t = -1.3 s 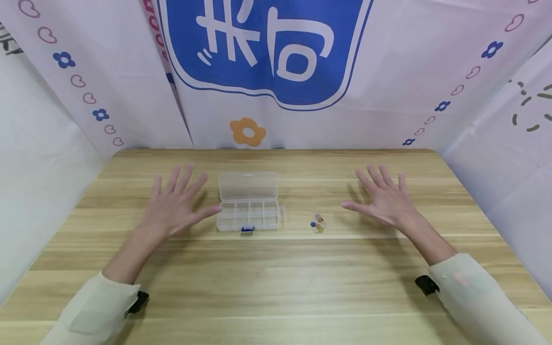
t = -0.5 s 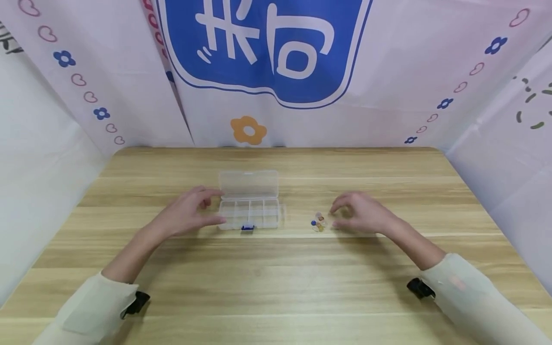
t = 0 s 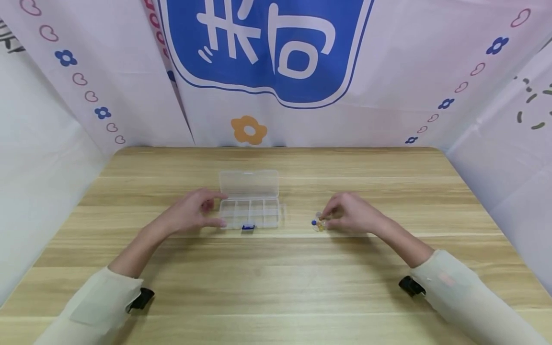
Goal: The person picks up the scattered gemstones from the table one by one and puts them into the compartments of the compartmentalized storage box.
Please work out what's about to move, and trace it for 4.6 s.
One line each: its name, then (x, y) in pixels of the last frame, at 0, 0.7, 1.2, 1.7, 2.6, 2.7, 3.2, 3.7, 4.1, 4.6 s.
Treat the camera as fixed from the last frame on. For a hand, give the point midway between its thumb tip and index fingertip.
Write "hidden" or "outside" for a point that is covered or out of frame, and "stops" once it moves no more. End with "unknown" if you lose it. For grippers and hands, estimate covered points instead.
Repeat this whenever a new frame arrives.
pale pink gemstone: (325, 222) (324, 222) (324, 221) (324, 218) (308, 211) (305, 210) (294, 207) (287, 205) (278, 203) (263, 203)
right hand: (316, 223) (316, 225) (317, 223) (317, 219) (300, 212) (298, 211) (287, 207) (279, 206) (270, 204) (255, 203)

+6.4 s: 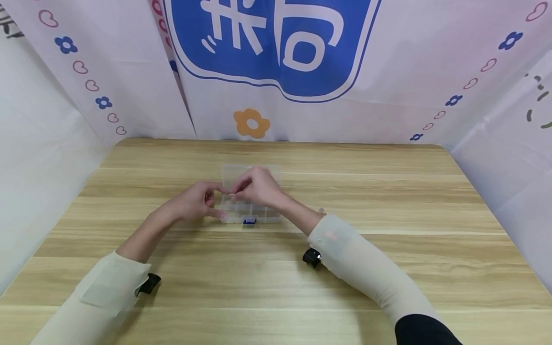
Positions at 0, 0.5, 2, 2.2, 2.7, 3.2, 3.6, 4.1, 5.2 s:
pale lavender gemstone: hidden hidden (320, 211) (320, 211) (319, 208) (315, 202) (310, 201) (304, 202) (287, 198)
right hand: (225, 196) (250, 193) (310, 209) (312, 211) (312, 208) (307, 202) (302, 202) (296, 203) (279, 198)

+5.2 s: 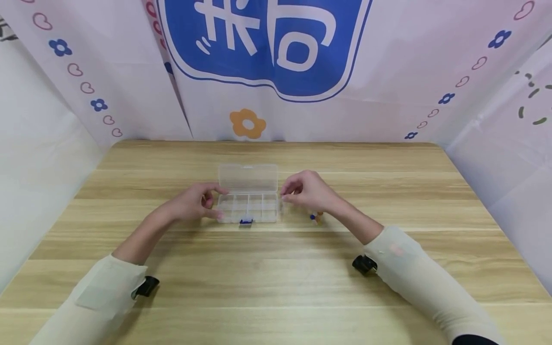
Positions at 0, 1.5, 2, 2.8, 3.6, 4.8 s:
pale lavender gemstone: (283, 197) (249, 202) (239, 203) (232, 205) (227, 207) (228, 213)
right hand: (275, 197) (241, 204) (233, 204) (223, 205) (218, 207) (286, 198)

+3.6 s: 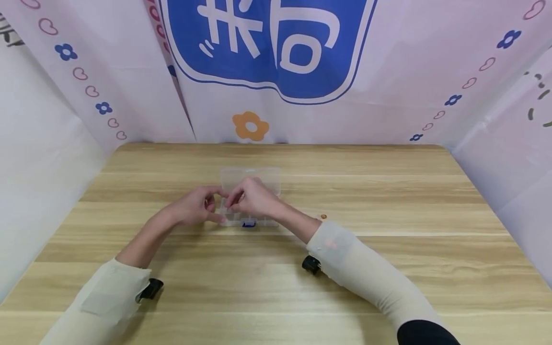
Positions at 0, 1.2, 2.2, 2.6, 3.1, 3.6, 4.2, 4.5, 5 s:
amber gemstone: (323, 217) (323, 217) (323, 217) (321, 215) (315, 206) (308, 205) (300, 201) (290, 197) (282, 198)
right hand: (221, 210) (289, 201) (315, 217) (315, 215) (309, 207) (302, 207) (293, 202) (284, 199) (275, 199)

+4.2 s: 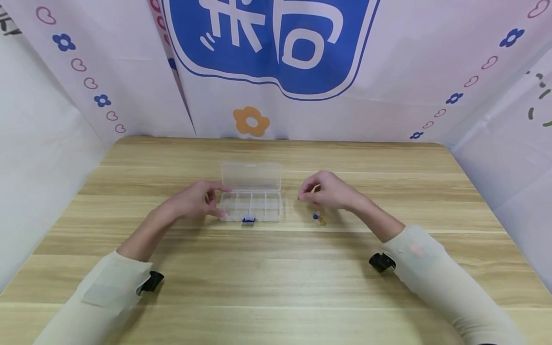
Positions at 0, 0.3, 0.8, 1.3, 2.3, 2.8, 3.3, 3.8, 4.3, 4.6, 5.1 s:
amber gemstone: (300, 197) (290, 193) (282, 194) (269, 196) (252, 195) (246, 195) (243, 192) (241, 200) stops
right hand: (293, 199) (284, 195) (276, 195) (263, 196) (246, 196) (239, 196) (236, 193) (244, 193) (275, 195) (288, 197) (302, 207)

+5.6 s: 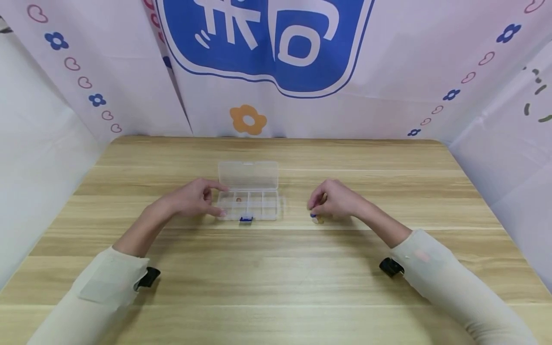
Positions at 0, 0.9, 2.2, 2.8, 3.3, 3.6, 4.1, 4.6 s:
pale yellow gemstone: (317, 215) (312, 208) (306, 196) (295, 196) (287, 194) (280, 195) (269, 192) (262, 193)
right hand: (304, 212) (302, 210) (297, 198) (287, 198) (279, 196) (274, 197) (263, 194) (255, 194)

